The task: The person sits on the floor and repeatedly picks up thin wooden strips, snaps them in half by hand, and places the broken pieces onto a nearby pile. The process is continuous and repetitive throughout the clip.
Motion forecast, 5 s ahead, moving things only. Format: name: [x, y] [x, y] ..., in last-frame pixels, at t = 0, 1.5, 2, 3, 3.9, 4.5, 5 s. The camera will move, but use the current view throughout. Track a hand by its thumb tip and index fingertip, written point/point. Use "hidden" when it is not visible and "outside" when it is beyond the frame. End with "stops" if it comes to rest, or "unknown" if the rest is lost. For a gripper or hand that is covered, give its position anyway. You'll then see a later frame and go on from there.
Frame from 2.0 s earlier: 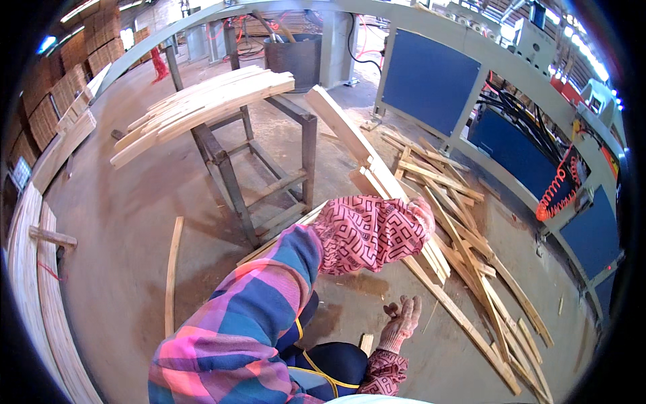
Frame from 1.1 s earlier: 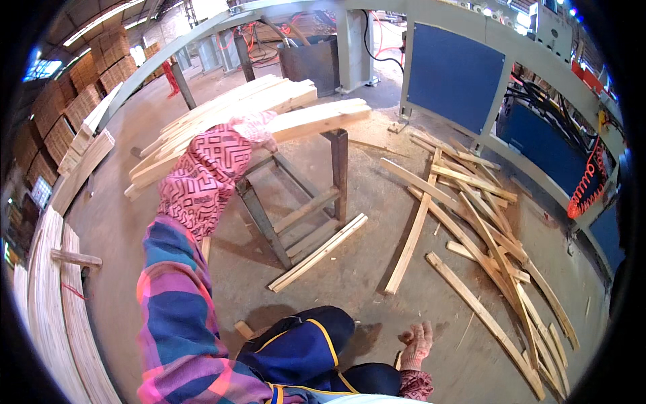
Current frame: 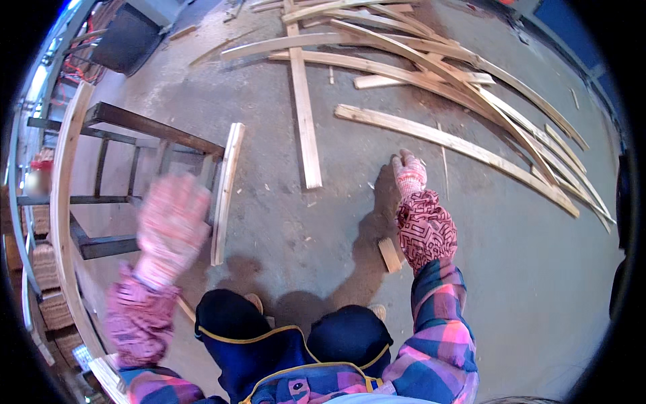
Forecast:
medium-length pale wooden strip: [303, 101] [380, 209] [386, 240] [395, 253] [425, 277] [414, 287] [384, 250]
left hand: [199, 219]/[194, 185] [347, 160]/[362, 151] [383, 248]/[387, 233] [383, 259]/[374, 260] [352, 292]/[345, 286] [352, 295]/[344, 282] [366, 282]/[359, 277]
right hand: [392, 159]/[401, 152] [432, 335]/[437, 321] [431, 258]/[423, 259] [447, 270]/[439, 270] [440, 270]/[442, 283] [438, 272]/[440, 277] [454, 270]/[461, 265]

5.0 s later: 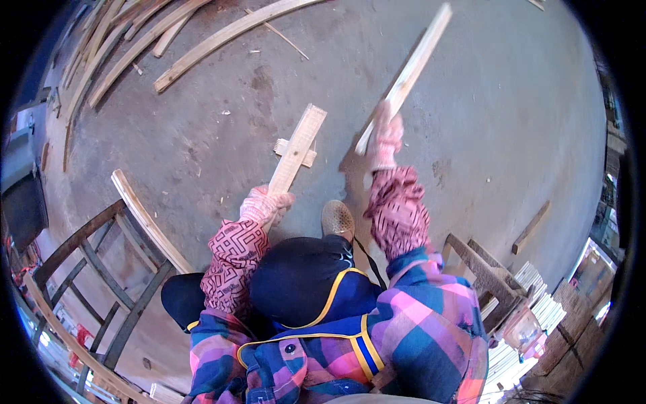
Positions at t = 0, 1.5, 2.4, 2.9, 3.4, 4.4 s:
medium-length pale wooden strip: [297, 151] [167, 141] hidden hidden hidden hidden
long wooden strip with a darker tip: [237, 29] [237, 29] [237, 29] [237, 29] [237, 29] [279, 46]
left hand: [293, 197]/[285, 197] [178, 197]/[175, 174] [69, 310]/[55, 314] [86, 313]/[66, 311] [145, 229]/[137, 216] [191, 174]/[186, 167]
right hand: [377, 117]/[385, 106] [168, 163]/[170, 118] [259, 122]/[260, 107] [285, 121]/[284, 108] [328, 92]/[329, 82] [358, 29]/[350, 38]

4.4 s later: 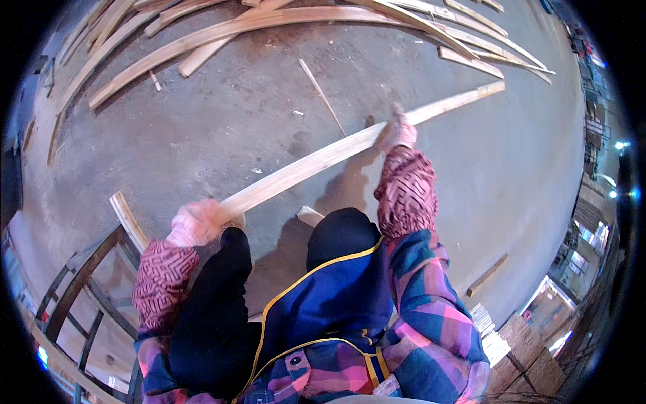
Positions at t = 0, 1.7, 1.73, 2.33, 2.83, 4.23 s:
long wooden strip with a darker tip: [353, 144] [388, 150] [388, 150] [388, 150] [414, 135] [350, 163]
left hand: [223, 224]/[215, 213] [270, 207]/[268, 163] [277, 207]/[271, 169] [136, 75]/[136, 64] [232, 193]/[240, 163] [235, 227]/[227, 206]
right hand: [401, 109]/[390, 113] [277, 147]/[284, 137] [272, 142]/[282, 130] [332, 133]/[341, 98] [375, 136]/[391, 144] [388, 129]/[381, 138]

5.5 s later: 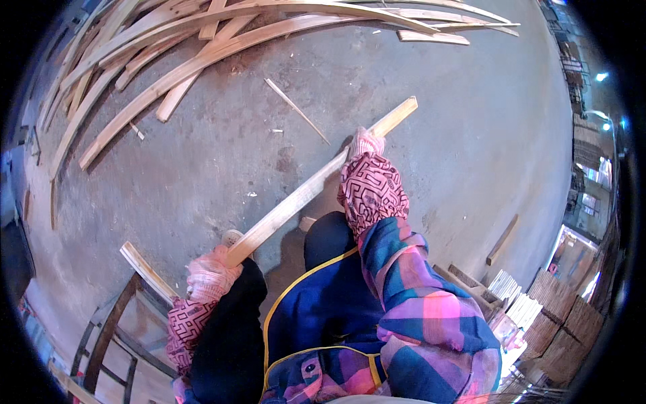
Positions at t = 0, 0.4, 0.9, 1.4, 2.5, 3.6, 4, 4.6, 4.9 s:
long wooden strip with a darker tip: [323, 177] [330, 176] [338, 173] [364, 195] [311, 127] [323, 128] [324, 127] [308, 132] [156, 345]
left hand: [243, 267]/[225, 256] [238, 264]/[223, 255] [228, 255]/[217, 253] [245, 250]/[237, 252] [265, 221]/[261, 201] [271, 217]/[265, 199] [271, 218]/[265, 199] [274, 190]/[270, 173] [172, 218]/[177, 203]
right hand: [366, 132]/[370, 139] [356, 148]/[369, 157] [365, 144]/[369, 153] [403, 157]/[400, 153] [329, 160]/[315, 153] [356, 139]/[318, 153] [356, 134]/[316, 149] [317, 148]/[311, 155] [226, 249]/[234, 259]

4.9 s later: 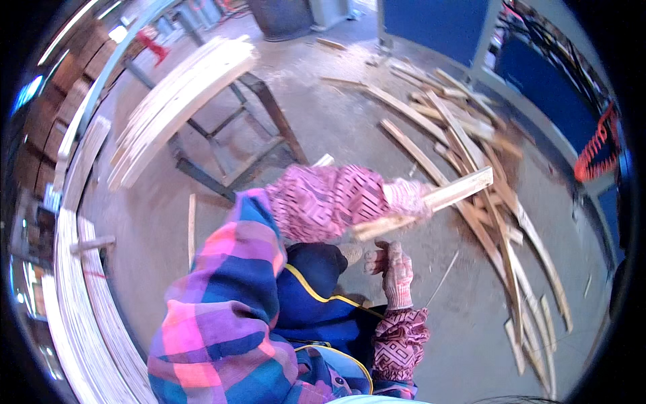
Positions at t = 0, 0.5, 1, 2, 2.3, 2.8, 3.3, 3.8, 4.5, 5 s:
long wooden strip with a darker tip: [424, 205] [175, 108] hidden hidden hidden hidden hidden hidden hidden hidden
long tapered wooden strip: [497, 222] [497, 222] [497, 222] [516, 260] [493, 279] [435, 292] [463, 303] [472, 310] [492, 342] [486, 327]
short snapped wooden strip: hidden hidden hidden hidden hidden hidden hidden hidden [408, 249] [424, 241]
left hand: [429, 210]/[428, 211] [185, 113]/[182, 92] [278, 114]/[290, 83] [436, 175]/[435, 172] [384, 223]/[378, 222] [392, 183]/[385, 187] [381, 255]/[376, 260] [359, 253]/[354, 247] [371, 223]/[384, 218] [385, 221]/[396, 215]
right hand: [398, 242]/[379, 249] [395, 262]/[390, 266] [403, 267]/[397, 268] [427, 298]/[423, 300] [465, 310]/[457, 313] [472, 296]/[466, 292] [445, 296]/[441, 292] [452, 300]/[453, 317] [461, 307]/[463, 304] [431, 284]/[432, 282]

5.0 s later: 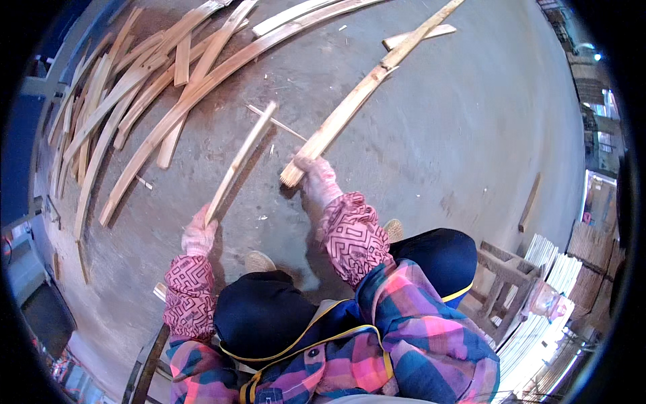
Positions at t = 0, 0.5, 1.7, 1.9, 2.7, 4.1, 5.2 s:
long tapered wooden strip: [376, 77] [353, 88] [349, 85] [351, 84] [336, 81] [361, 85] [335, 125]
short snapped wooden strip: [240, 162] [279, 162] [271, 120] [298, 142] [267, 183] [273, 98] [281, 179]
left hand: [216, 222]/[208, 205] [254, 205]/[250, 192] [246, 190]/[234, 172] [263, 204]/[253, 178] [240, 245]/[248, 245] [259, 168]/[252, 168] [244, 239]/[251, 234]
right hand: [298, 158]/[296, 153] [239, 235]/[239, 229] [256, 189]/[256, 189] [242, 237]/[245, 235] [309, 113]/[335, 111] [277, 179]/[283, 174] [330, 148]/[323, 152]

